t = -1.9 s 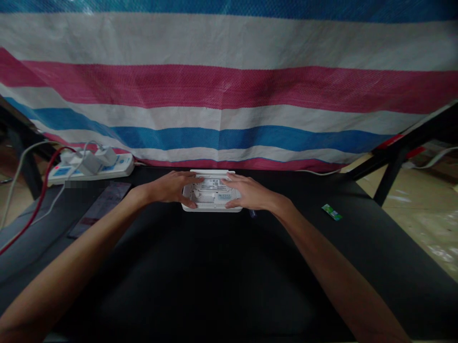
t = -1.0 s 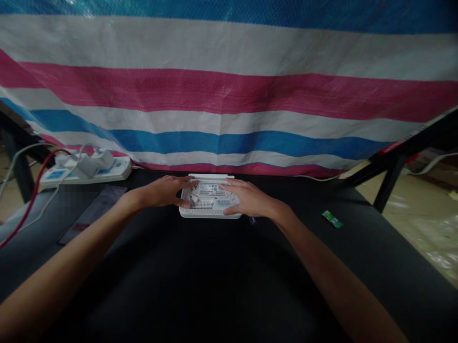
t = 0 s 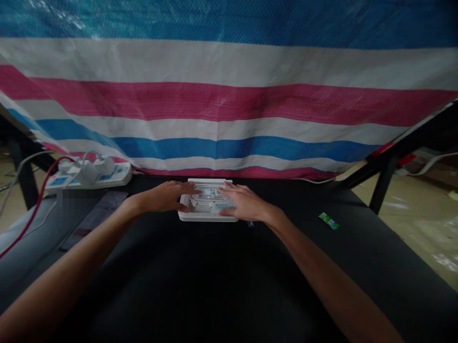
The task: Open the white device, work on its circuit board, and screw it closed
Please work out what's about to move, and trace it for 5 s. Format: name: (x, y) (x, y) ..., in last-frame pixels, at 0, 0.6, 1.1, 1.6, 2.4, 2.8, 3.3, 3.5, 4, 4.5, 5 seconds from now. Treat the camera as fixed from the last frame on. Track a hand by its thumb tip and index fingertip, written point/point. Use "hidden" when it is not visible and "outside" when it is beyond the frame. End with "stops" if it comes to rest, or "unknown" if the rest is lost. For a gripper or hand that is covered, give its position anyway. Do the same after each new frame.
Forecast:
screwdriver with clear blue handle and red collar: (250, 224) (250, 224) (250, 224) (250, 224) (250, 224) (250, 224) (250, 224) (250, 224) (247, 214) (243, 196) (215, 187)
left hand: (187, 210)/(201, 192) (194, 216)/(205, 198) (195, 216)/(205, 198) (194, 214)/(204, 201) (197, 213)/(206, 201) (203, 212)/(214, 201) (204, 212)/(212, 208) (203, 213)/(212, 209) (204, 213)/(214, 204) (204, 213)/(213, 202) (210, 194)/(212, 184)
right hand: (220, 214)/(216, 190) (231, 209)/(218, 197) (231, 209)/(218, 196) (233, 213)/(219, 194) (233, 212)/(218, 194) (236, 197)/(224, 185) (250, 192)/(246, 192) (248, 198)/(252, 201) (241, 207)/(248, 212) (240, 191)/(245, 194) (223, 185)/(220, 184)

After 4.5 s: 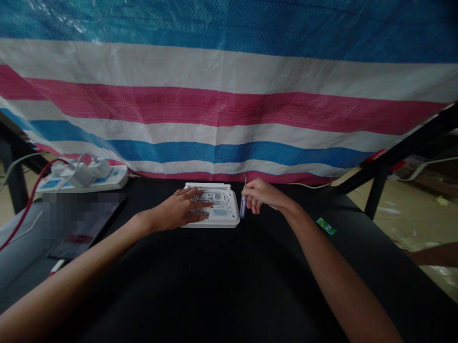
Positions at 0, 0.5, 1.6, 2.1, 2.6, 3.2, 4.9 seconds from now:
screwdriver with clear blue handle and red collar: (243, 201) (215, 193) (215, 193) (213, 195) (221, 198) (222, 196) (216, 198)
left hand: (203, 218)/(212, 207) (209, 199)/(211, 188) (207, 198)/(209, 198) (207, 199)/(209, 196) stops
right hand: (239, 195)/(244, 199) (222, 190)/(219, 188) (234, 172)/(229, 183) (233, 177)/(235, 190) (234, 195)/(234, 205) (228, 199)/(221, 194) (224, 205)/(216, 206)

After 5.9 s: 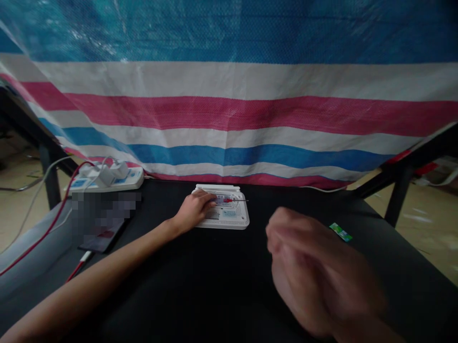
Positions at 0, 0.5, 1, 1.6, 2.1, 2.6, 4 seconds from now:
left hand: (213, 203)/(217, 200) (214, 202)/(217, 201) (219, 207)/(219, 205) (221, 209)/(223, 206) (222, 210)/(223, 208) stops
right hand: (276, 236)/(260, 228) (227, 203)/(227, 208) (225, 206)/(227, 214) (227, 206)/(227, 215) (229, 207)/(230, 216) (228, 207)/(227, 211) (226, 208)/(228, 215)

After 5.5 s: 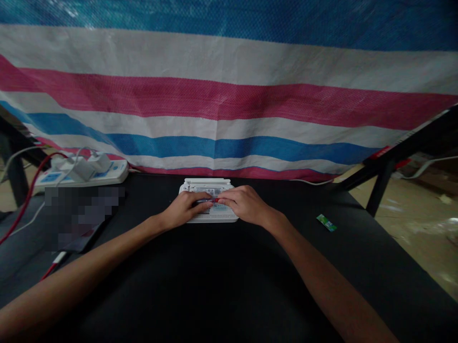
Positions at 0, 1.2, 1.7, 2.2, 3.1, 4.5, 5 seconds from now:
left hand: (213, 203)/(214, 204) (211, 201)/(211, 203) (207, 193)/(212, 190) (206, 191)/(209, 188) (209, 198)/(213, 198) (210, 197)/(213, 202) (208, 195)/(211, 195)

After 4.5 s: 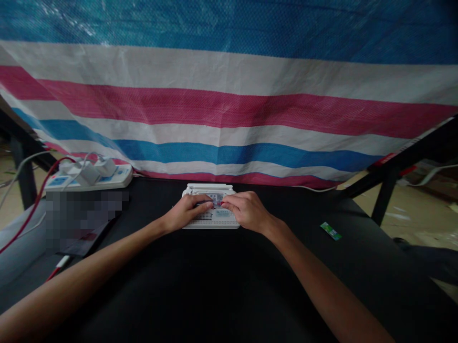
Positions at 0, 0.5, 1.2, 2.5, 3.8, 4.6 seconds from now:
screwdriver with clear blue handle and red collar: (218, 204) (217, 202) (216, 200) (215, 201) (247, 177) (253, 182)
left hand: (213, 203)/(215, 209) (211, 202)/(213, 201) (211, 203)/(213, 199) (209, 199)/(211, 194) (211, 199)/(210, 198) (213, 202)/(211, 205)
right hand: (222, 203)/(223, 210) (223, 201)/(221, 208) (222, 201)/(220, 209) (219, 205)/(215, 203) (240, 178)/(242, 181) (247, 183)/(249, 184)

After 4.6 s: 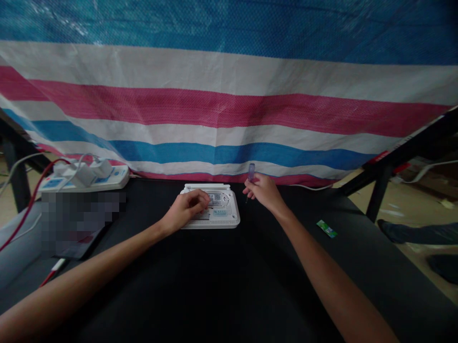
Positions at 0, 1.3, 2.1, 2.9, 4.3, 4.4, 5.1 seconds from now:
screwdriver with clear blue handle and red collar: (250, 181) (231, 188) (231, 189) (229, 192) (227, 209) stops
left hand: (210, 202)/(208, 205) (210, 203)/(211, 196) (209, 205)/(211, 199) (211, 206)/(208, 205) (205, 190)/(198, 205) stops
right hand: (244, 183)/(246, 183) (226, 188)/(228, 187) (226, 189)/(226, 189) (224, 191)/(223, 191) (222, 208)/(213, 211) (222, 208)/(213, 211) (221, 204)/(213, 206)

